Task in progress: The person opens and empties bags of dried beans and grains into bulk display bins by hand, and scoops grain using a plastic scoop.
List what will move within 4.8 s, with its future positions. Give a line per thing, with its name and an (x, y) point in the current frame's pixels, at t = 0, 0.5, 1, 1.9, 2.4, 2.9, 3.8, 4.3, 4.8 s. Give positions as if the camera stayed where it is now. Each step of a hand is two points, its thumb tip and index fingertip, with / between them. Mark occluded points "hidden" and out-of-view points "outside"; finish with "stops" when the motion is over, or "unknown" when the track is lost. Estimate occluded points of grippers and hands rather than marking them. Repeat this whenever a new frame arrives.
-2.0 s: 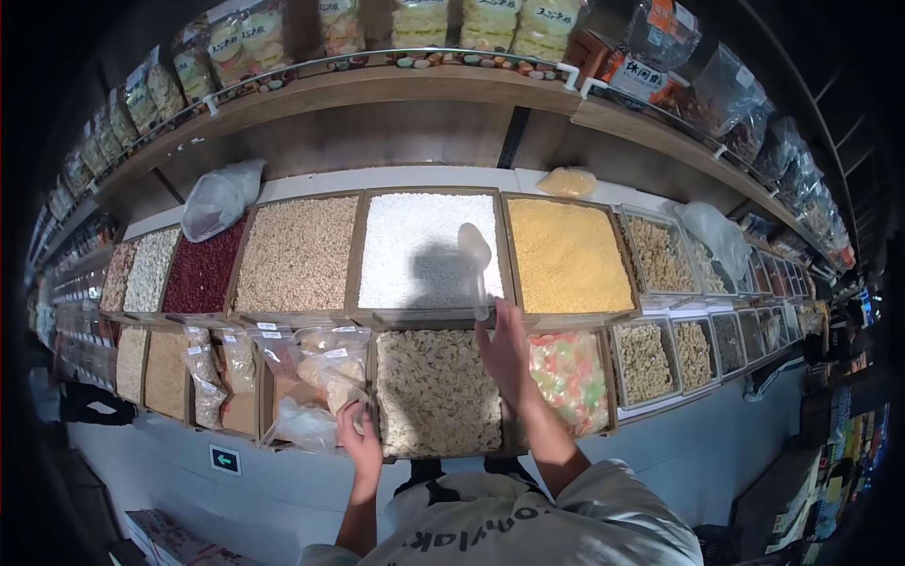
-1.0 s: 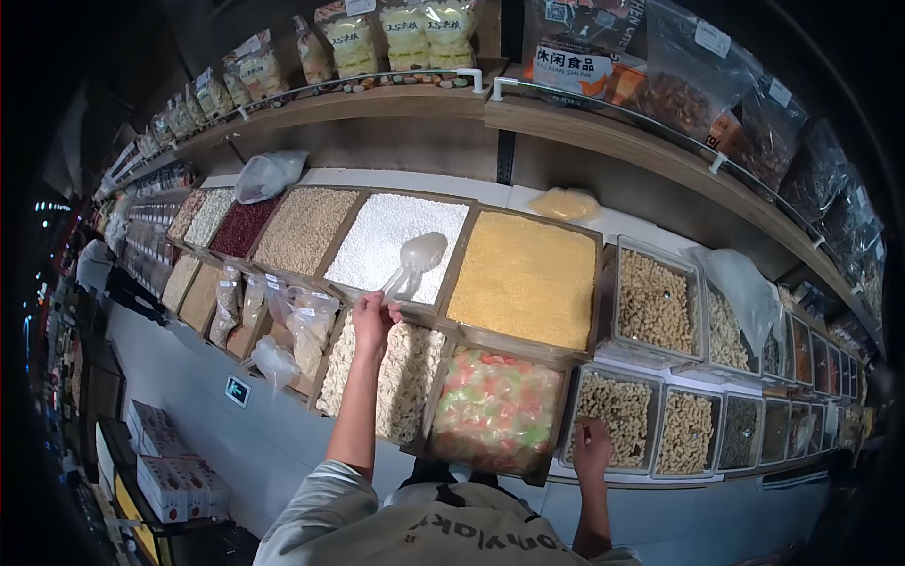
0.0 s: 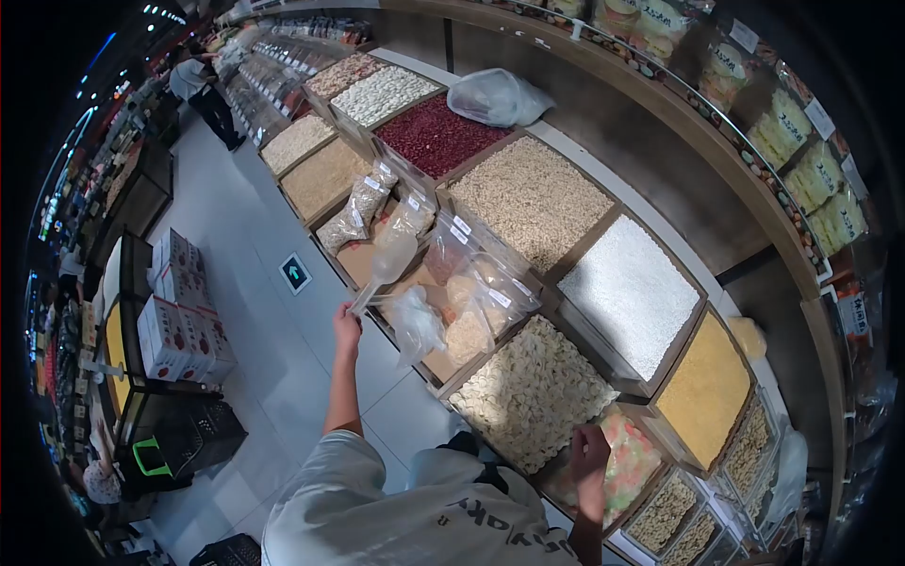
clear plastic scoop: (389, 263) (403, 281) (408, 282) (416, 287) hidden hidden hidden hidden hidden
plastic bag of yellow millet: (747, 338) (747, 338) (747, 338) (746, 336) (728, 328) (749, 337) (673, 493) (653, 504) (666, 535)
left hand: (351, 314)/(358, 305) (358, 303)/(362, 304) (358, 299)/(358, 303) (373, 363)/(360, 357) (417, 489)/(407, 489) (507, 473)/(506, 471) (684, 467)/(691, 464) (703, 537)/(697, 538) (711, 550)/(720, 538)
right hand: (580, 433)/(580, 429) (585, 441)/(585, 437) (602, 452)/(603, 447) (769, 349)/(777, 350) (753, 328)/(751, 333) (775, 342)/(773, 338) (722, 515)/(731, 498) (675, 527)/(688, 508) (684, 538)/(688, 532)

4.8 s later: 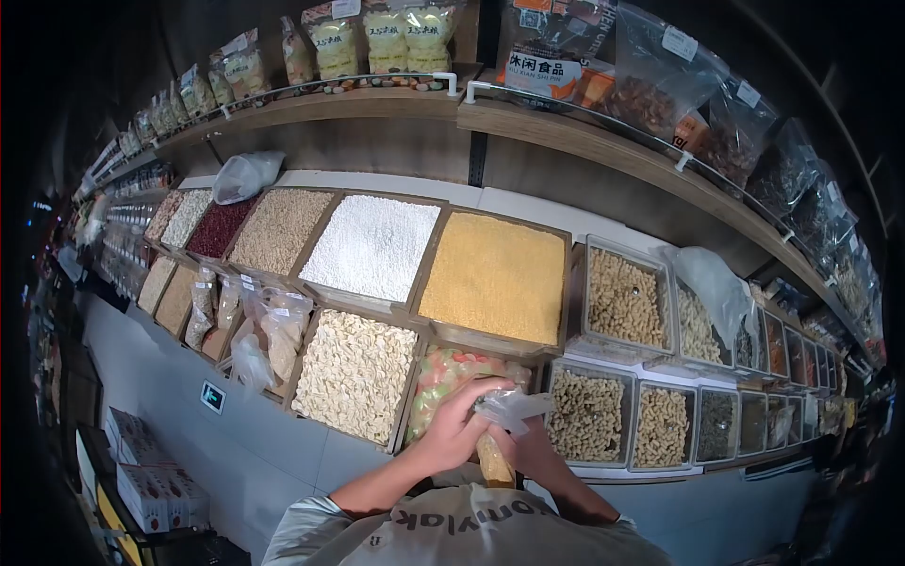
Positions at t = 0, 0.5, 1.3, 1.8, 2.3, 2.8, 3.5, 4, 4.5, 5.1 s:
plastic bag of yellow millet: (498, 432) (516, 430) (422, 386) (451, 387) (445, 393) (439, 389) (446, 375) (442, 385) (460, 409) (562, 439)
left hand: (499, 416)/(503, 395) (495, 409)/(495, 407) (415, 406)/(428, 390) (440, 410)/(442, 411) (428, 385)/(434, 391) (399, 367)/(407, 372) (389, 351)/(394, 352) (440, 389)/(448, 365) (453, 392)/(459, 374) (549, 414)/(551, 406)
right hand: (492, 422)/(492, 413) (504, 418)/(514, 391) (492, 429)/(485, 412) (442, 453)/(449, 405) (489, 426)/(495, 414) (499, 419)/(502, 422) (547, 388)/(550, 393) (579, 370)/(579, 383) (515, 457)/(512, 461) (606, 475)/(601, 479)

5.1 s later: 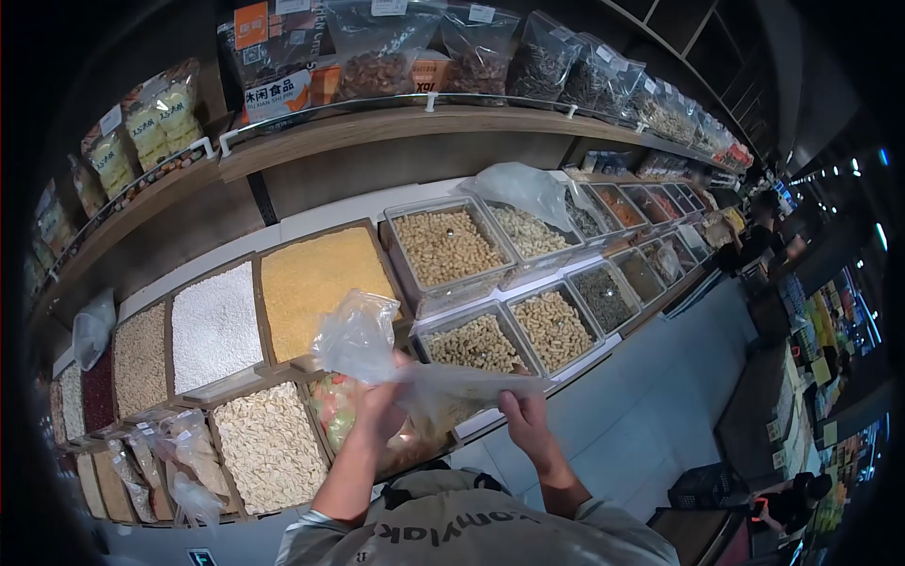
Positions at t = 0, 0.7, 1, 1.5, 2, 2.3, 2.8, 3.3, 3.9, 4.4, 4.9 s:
plastic bag of yellow millet: (424, 385) (513, 350) (488, 341) (441, 327) (435, 287) (412, 269) (388, 238) (367, 233) (347, 232) (341, 229) (339, 231)
left hand: (405, 373)/(402, 365) (502, 344)/(494, 333) (477, 323)/(469, 309) (403, 313)/(390, 301) (364, 293)/(375, 287) (341, 279)/(357, 267) (326, 265)/(341, 251) (306, 257)/(324, 246) (300, 256)/(316, 245) stops
right hand: (502, 393)/(501, 398) (588, 338)/(571, 338) (522, 352)/(522, 345) (495, 324)/(494, 324) (490, 253)/(496, 276) (459, 210)/(467, 233) (434, 168)/(436, 203) (403, 168)/(404, 204) (384, 162)/(391, 200) (370, 170)/(386, 208) (373, 172)/(384, 205)

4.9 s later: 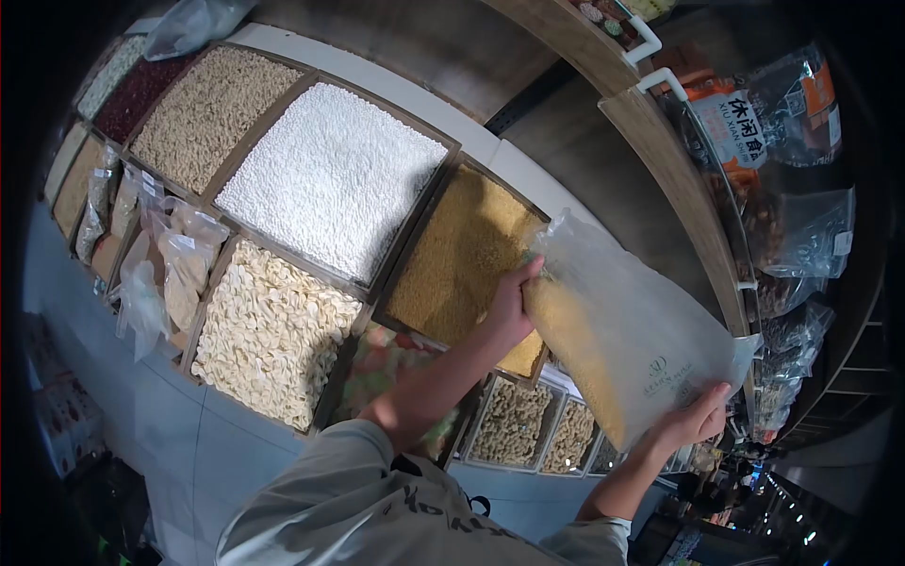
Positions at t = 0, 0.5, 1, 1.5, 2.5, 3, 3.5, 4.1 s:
plastic bag of yellow millet: (628, 334) (634, 341) (637, 346) (649, 351) (648, 334) (637, 314) (627, 317) (622, 327)
left hand: (538, 258)/(557, 259) (548, 265)/(563, 265) (566, 270)/(580, 272) (582, 275)/(597, 279) (575, 263)/(589, 270) (554, 243)/(570, 248) (532, 247)/(551, 247) (515, 263)/(533, 263)
right hand: (728, 388)/(693, 400) (725, 397)/(691, 410) (731, 404)/(698, 416) (728, 413)/(698, 416) (734, 389)/(704, 402) (742, 374)/(708, 386) (740, 387)/(713, 380) (737, 388)/(709, 383)

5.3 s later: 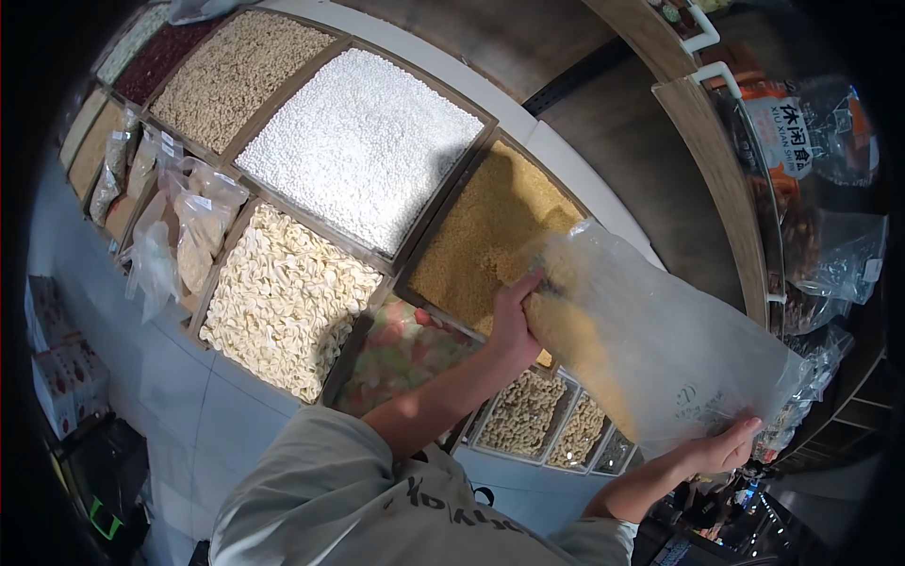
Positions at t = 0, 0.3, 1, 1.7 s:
plastic bag of yellow millet: (651, 347) (652, 348) (667, 380) (666, 401)
left hand: (536, 272)/(555, 267) (539, 276)/(554, 271) (574, 307)/(583, 309) (588, 328)/(595, 334)
right hand: (761, 418)/(724, 432) (762, 423)/(723, 431) (757, 450)/(742, 432) (758, 464)/(725, 466)

